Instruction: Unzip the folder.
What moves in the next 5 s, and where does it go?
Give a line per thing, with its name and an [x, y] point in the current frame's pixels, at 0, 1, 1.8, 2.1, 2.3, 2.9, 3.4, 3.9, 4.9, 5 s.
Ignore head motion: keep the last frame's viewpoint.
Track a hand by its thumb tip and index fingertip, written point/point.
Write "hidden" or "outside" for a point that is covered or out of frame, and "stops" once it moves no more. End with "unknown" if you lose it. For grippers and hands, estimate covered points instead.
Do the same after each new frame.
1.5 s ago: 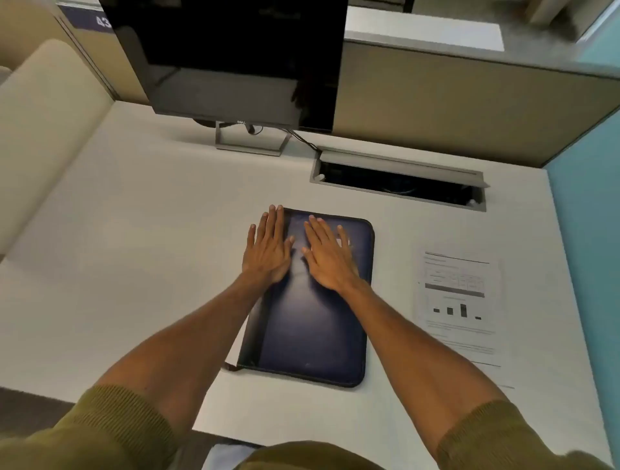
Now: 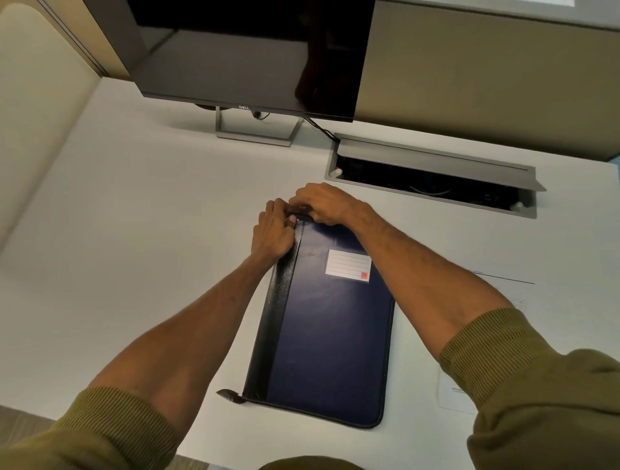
navy zippered folder: [325, 320] [322, 318] [326, 320] [324, 324] [324, 325] [326, 324] [329, 329] [328, 335] [332, 348] [330, 349]
left hand: [289, 216]/[287, 215] [281, 221]/[282, 217] [382, 233]/[381, 227] [380, 231]/[380, 225] [380, 233]/[379, 228] [369, 291]/[369, 254] [319, 379]/[295, 320] [325, 379]/[295, 321] [291, 379]/[281, 333] [273, 387]/[268, 342]
right hand: [307, 210]/[299, 212] [404, 229]/[398, 228] [407, 249]/[404, 251] [401, 286]/[398, 285] [397, 323]/[395, 319] [400, 336]/[397, 332] [403, 339]/[400, 337] [404, 385]/[398, 383] [325, 446]/[327, 441] [324, 446]/[326, 441]

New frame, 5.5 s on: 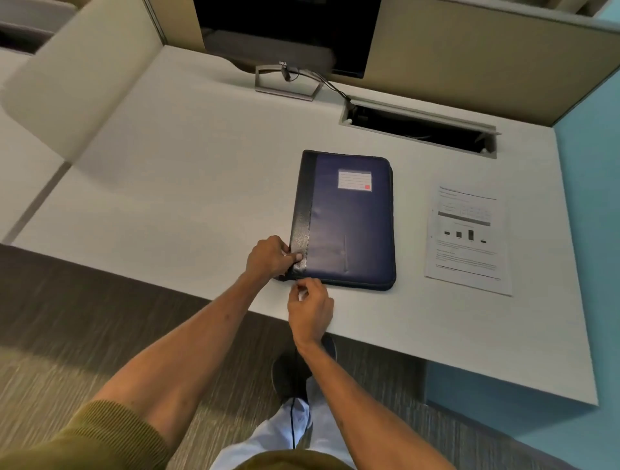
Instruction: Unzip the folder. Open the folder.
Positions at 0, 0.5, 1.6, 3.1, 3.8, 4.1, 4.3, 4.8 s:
left hand: [302, 255]/[285, 253] [302, 254]/[287, 260] [276, 275]/[270, 275] [279, 273]/[273, 273] [327, 222]/[318, 208] [327, 223]/[317, 210] [325, 220]/[316, 209] [344, 137]/[331, 131]
right hand: [294, 287]/[296, 284] [284, 289]/[287, 284] [297, 272]/[290, 251] [306, 277]/[297, 252] [390, 247]/[401, 230] [394, 242]/[401, 232] [396, 233]/[399, 233] [368, 139]/[346, 158]

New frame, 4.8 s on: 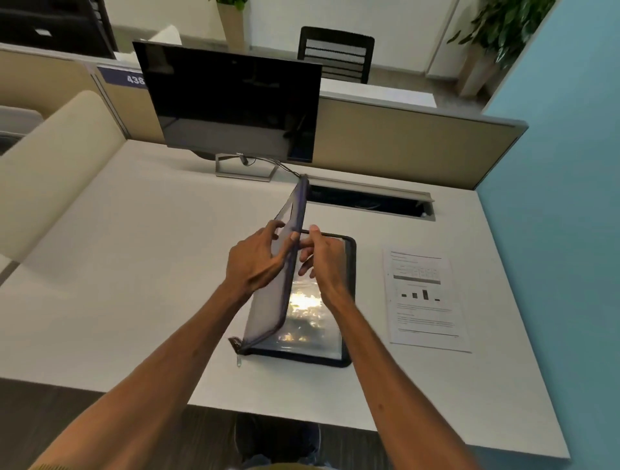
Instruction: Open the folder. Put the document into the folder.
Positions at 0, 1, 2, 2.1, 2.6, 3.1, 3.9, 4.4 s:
navy zippered folder: [295, 294] [260, 286] [254, 288] stops
printed paper document: [425, 298] [425, 298] [425, 298] [425, 298] [425, 298] [419, 298] [416, 284] [432, 247]
left hand: [293, 230]/[283, 221] [174, 263]/[156, 235] [238, 276]/[224, 254] [259, 275]/[247, 252] [365, 277]/[357, 258] [395, 275]/[385, 270] [401, 268]/[389, 261] [410, 242]/[411, 233]
right hand: [316, 229]/[298, 247] [225, 307]/[223, 277] [270, 299]/[272, 274] [293, 298]/[294, 273] [392, 294]/[398, 271] [452, 294]/[465, 288] [450, 276]/[450, 272] [459, 254]/[462, 246]

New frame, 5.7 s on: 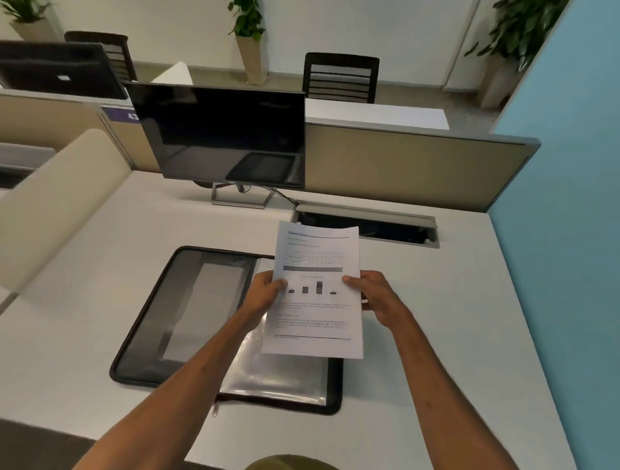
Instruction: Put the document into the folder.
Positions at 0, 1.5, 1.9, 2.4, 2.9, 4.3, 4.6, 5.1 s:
printed paper document: [315, 290] [343, 224] [335, 216] [335, 196] [333, 196] [312, 219] [311, 221] [306, 225]
left hand: [283, 285]/[291, 281] [286, 278]/[289, 255] [285, 273]/[290, 258] [288, 265]/[291, 259] [292, 268]/[292, 267] [285, 261]/[287, 258] [283, 258]/[282, 257] [280, 256]/[279, 255]
right hand: [344, 278]/[343, 279] [360, 237]/[362, 233] [351, 230]/[352, 226] [349, 215]/[350, 214] [348, 215]/[349, 214] [331, 225]/[333, 223] [329, 226]/[332, 225] [324, 225]/[327, 224]

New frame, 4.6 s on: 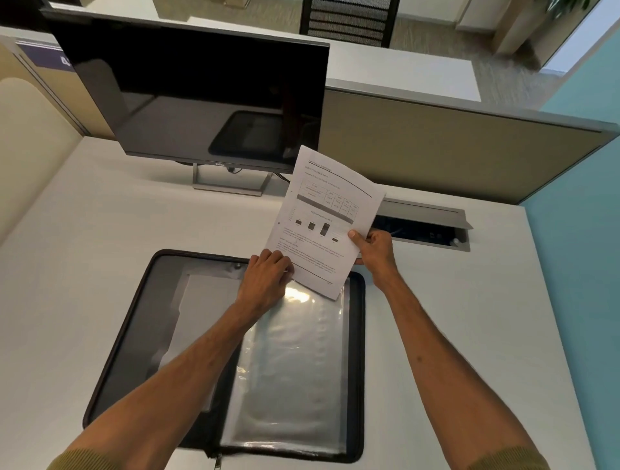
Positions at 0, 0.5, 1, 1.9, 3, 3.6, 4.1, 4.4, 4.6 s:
left hand: [291, 271]/[288, 268] [286, 269]/[285, 266] [274, 269]/[271, 263] [299, 290]/[303, 271] [276, 266]/[279, 265] [267, 265]/[271, 260] [269, 268]/[271, 263] [278, 276]/[278, 270] [277, 272]/[277, 266]

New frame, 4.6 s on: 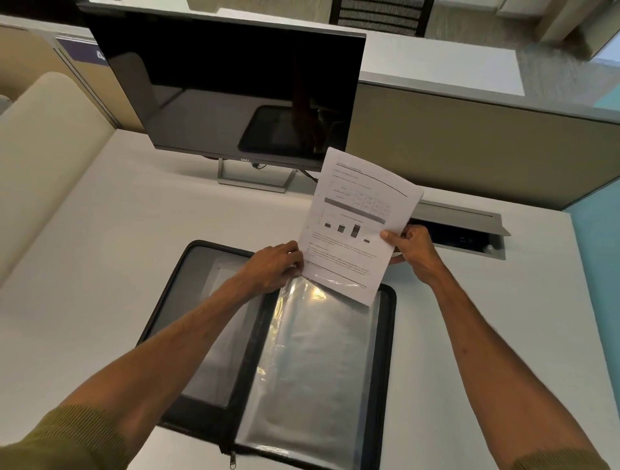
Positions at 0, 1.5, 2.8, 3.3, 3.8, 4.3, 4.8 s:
printed paper document: [356, 228] [330, 285] [313, 351] [309, 364] [307, 372] stops
left hand: [299, 272]/[299, 266] [326, 286]/[327, 275] [326, 283]/[328, 275] [324, 279]/[325, 273] [319, 281]/[323, 273] [289, 296]/[295, 272] [194, 316]/[189, 287]
right hand: [383, 234]/[385, 228] [371, 242]/[368, 244] [357, 281]/[349, 278] [335, 295]/[336, 284] [341, 288]/[340, 285] [346, 285]/[342, 273] [300, 325]/[296, 305]

